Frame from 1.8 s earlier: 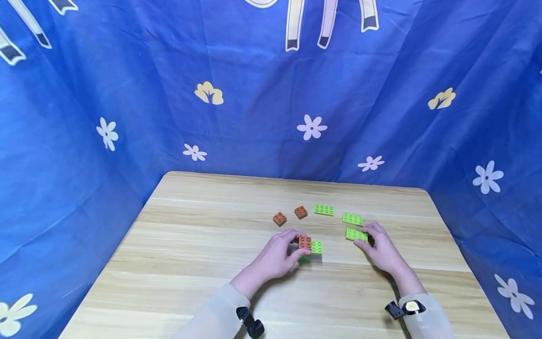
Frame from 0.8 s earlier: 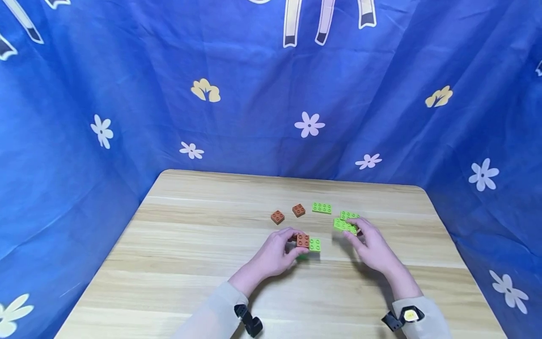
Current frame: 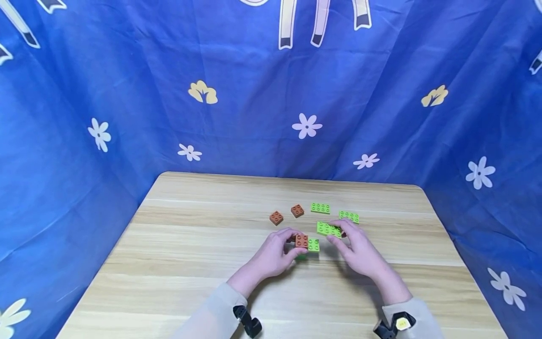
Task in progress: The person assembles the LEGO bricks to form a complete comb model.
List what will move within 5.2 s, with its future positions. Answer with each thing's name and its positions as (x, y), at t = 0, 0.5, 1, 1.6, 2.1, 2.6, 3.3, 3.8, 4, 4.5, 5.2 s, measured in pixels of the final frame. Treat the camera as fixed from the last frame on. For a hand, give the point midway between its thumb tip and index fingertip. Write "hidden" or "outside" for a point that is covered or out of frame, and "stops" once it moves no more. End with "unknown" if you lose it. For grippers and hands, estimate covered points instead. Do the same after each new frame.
lime green 2x4 LEGO plate: (329, 230) (321, 233) (313, 237) (309, 239) stops
right hand: (315, 231) (306, 234) (297, 238) (293, 242) stops

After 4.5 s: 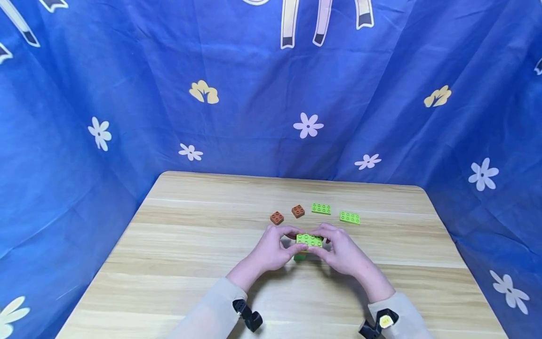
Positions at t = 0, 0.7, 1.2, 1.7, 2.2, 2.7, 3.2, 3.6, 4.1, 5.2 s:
brown 2x2 LEGO brick: (277, 218) (277, 218) (277, 218) (277, 218) (276, 219) (276, 217) (276, 218) (273, 217) (278, 217) (292, 228)
left hand: (293, 241) (293, 241) (292, 240) (279, 225) (268, 216) (264, 216) (263, 218) (262, 219) (267, 218) (283, 228)

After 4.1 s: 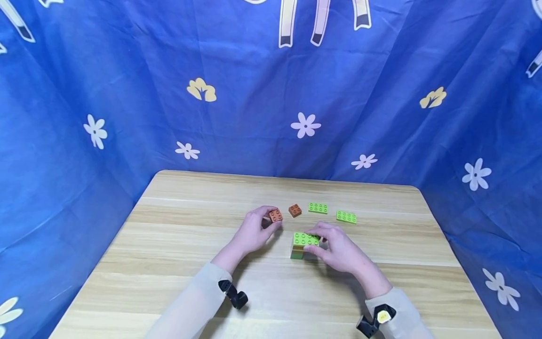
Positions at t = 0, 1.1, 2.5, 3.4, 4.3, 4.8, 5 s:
brown 2x2 LEGO brick: (275, 216) (290, 227) (299, 235) stops
left hand: (264, 217) (281, 227) (291, 236) stops

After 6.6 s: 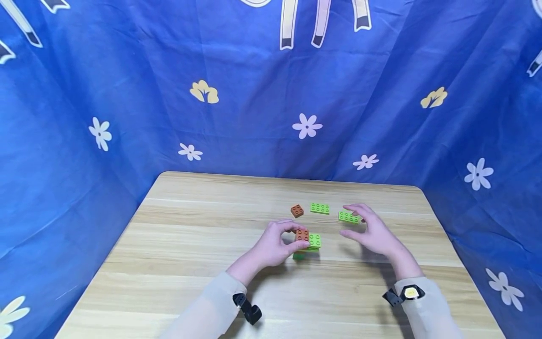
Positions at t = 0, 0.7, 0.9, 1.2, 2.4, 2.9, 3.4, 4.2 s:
lime green 2x4 LEGO plate: (349, 217) (349, 217) (349, 217) (349, 217) (340, 212) (328, 218) (315, 226) (310, 231)
right hand: (328, 220) (334, 215) (335, 215) (336, 216) (327, 213) (314, 218) (301, 226) (296, 232)

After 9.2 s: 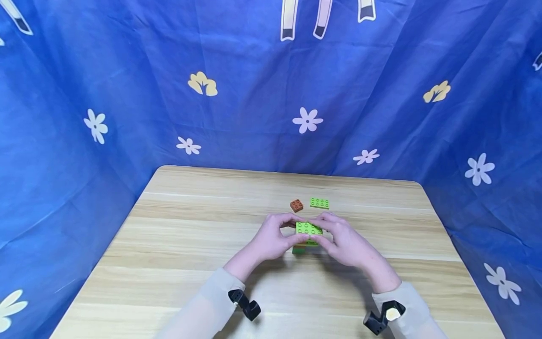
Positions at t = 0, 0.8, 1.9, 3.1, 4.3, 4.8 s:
left hand: (295, 231) (275, 208) (281, 206) (279, 205) (280, 202) (282, 202)

